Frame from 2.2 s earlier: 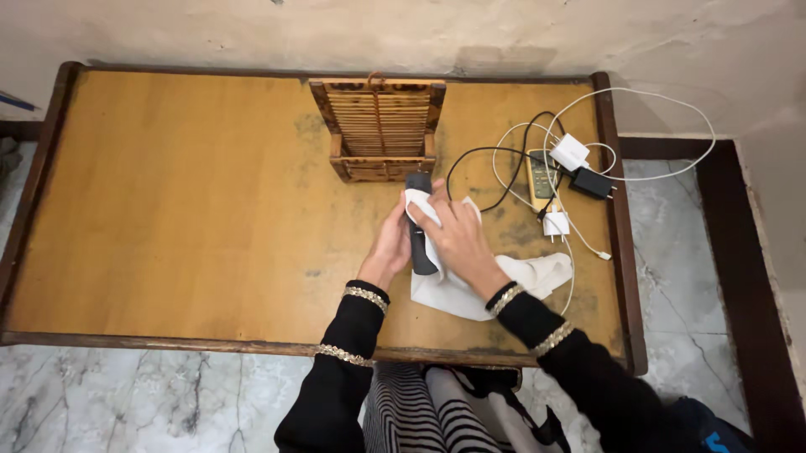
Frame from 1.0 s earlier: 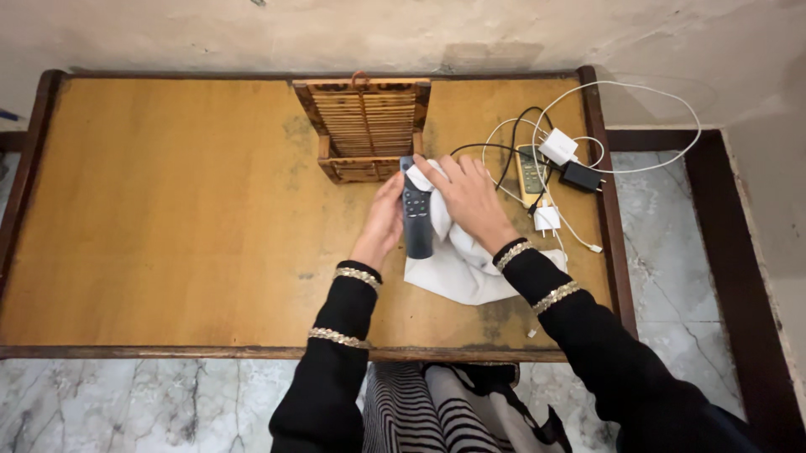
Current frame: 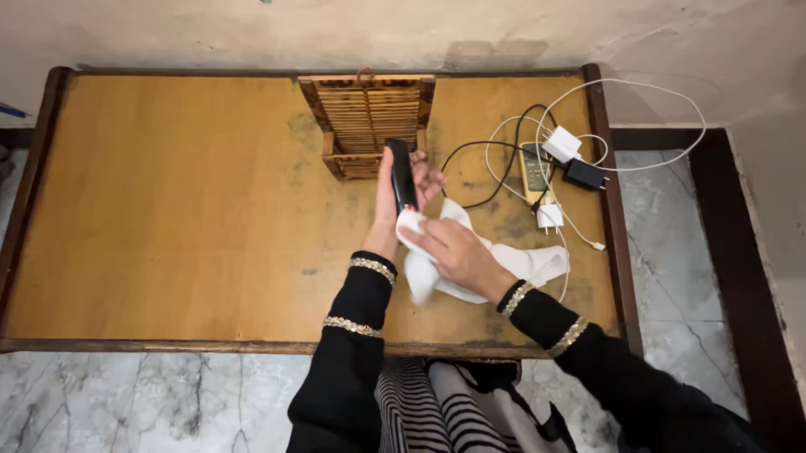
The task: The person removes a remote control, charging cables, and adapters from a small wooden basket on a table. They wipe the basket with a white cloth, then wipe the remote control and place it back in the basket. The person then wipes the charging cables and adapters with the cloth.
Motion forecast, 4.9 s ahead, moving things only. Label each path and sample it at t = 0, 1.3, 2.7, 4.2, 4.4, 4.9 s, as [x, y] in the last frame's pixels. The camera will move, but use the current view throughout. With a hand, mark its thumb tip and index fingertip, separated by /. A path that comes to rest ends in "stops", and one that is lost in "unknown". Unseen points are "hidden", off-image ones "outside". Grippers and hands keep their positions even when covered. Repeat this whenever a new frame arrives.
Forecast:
black remote control: [404, 189] [426, 213] [422, 223] [427, 225] [418, 226] [420, 228]
white cloth: [466, 262] [472, 263] [490, 255] [492, 255] [488, 255] [473, 262]
left hand: [385, 146]/[420, 157] [403, 162]/[448, 172] [401, 172]/[436, 189] [419, 173]/[461, 191] [407, 172]/[440, 194] [411, 178]/[441, 188]
right hand: [427, 248]/[402, 225] [443, 214]/[429, 176] [442, 250]/[421, 220] [445, 228]/[431, 194] [435, 260]/[419, 230] [452, 221]/[439, 192]

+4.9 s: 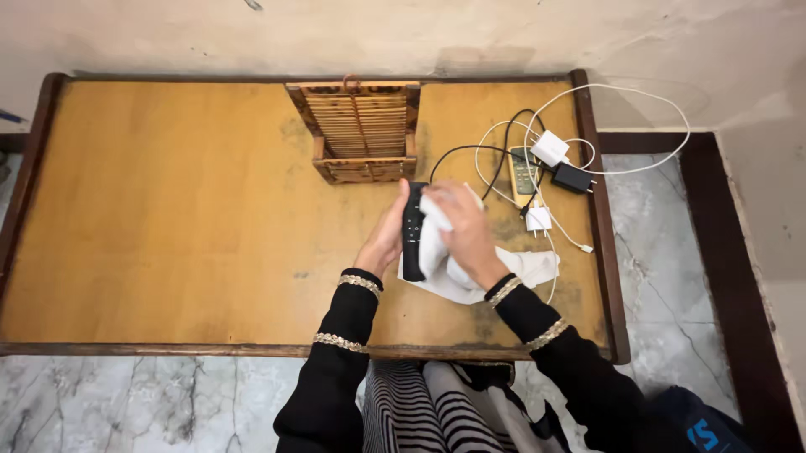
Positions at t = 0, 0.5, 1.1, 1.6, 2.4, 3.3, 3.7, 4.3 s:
black remote control: [412, 232] [404, 231] [407, 219] [409, 227] [415, 233] [399, 205] stops
left hand: [402, 181]/[432, 191] [388, 180]/[425, 193] [379, 170]/[415, 184] [381, 177]/[417, 187] [408, 190]/[436, 193] [372, 167]/[408, 169] [381, 156]/[418, 161] [375, 156]/[412, 163]
right hand: [442, 224]/[428, 195] [422, 244]/[408, 225] [435, 237]/[419, 211] [427, 228]/[412, 202] [429, 187]/[431, 169] [402, 249]/[396, 248] [427, 239]/[410, 226] [434, 234]/[420, 224]

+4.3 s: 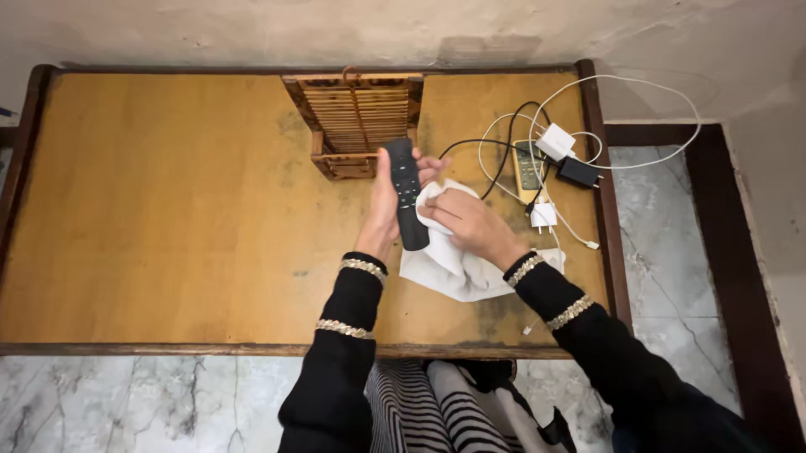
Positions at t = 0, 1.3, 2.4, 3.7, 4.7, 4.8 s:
black remote control: [407, 195] [365, 220] [334, 127] [344, 134] stops
white cloth: [463, 257] [471, 242] [478, 206] stops
left hand: [377, 148]/[415, 156] [335, 182]/[376, 186] [325, 163]/[312, 144] [324, 165]/[312, 143] [321, 165]/[308, 138] [321, 164]/[307, 137]
right hand: [438, 229]/[423, 218] [492, 214]/[480, 183] [342, 143]/[357, 140] [350, 143]/[361, 147] [347, 142]/[370, 145] [346, 142]/[369, 144]

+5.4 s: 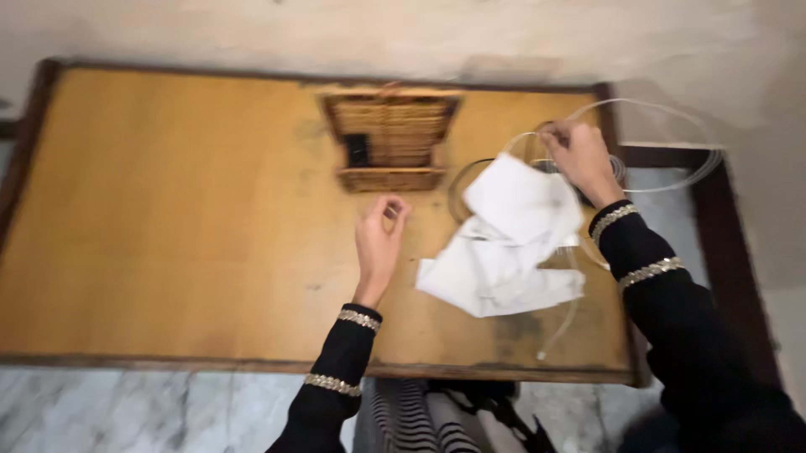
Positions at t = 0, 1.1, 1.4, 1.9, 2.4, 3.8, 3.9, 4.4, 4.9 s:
white cloth: [506, 242] [456, 260] [470, 256] [485, 266] stops
white charger with cable: hidden [547, 232] [553, 228] [598, 195] [559, 205] [431, 194] [444, 195] [479, 190] [437, 188]
left hand: [409, 207]/[402, 207] [411, 255]/[411, 256] [449, 248]/[443, 249] [567, 219]/[578, 173] [564, 217]/[566, 187] [448, 198]/[446, 203] [457, 199]/[457, 203] [482, 195]/[495, 203] [449, 192]/[459, 198]
right hand: [544, 136]/[546, 131] [549, 246]/[546, 222] [549, 238]/[552, 216] [600, 205]/[583, 188] [583, 205]/[560, 192] [572, 152]/[562, 155] [562, 149]/[547, 155] [519, 185]/[506, 172] [532, 263]/[534, 230]

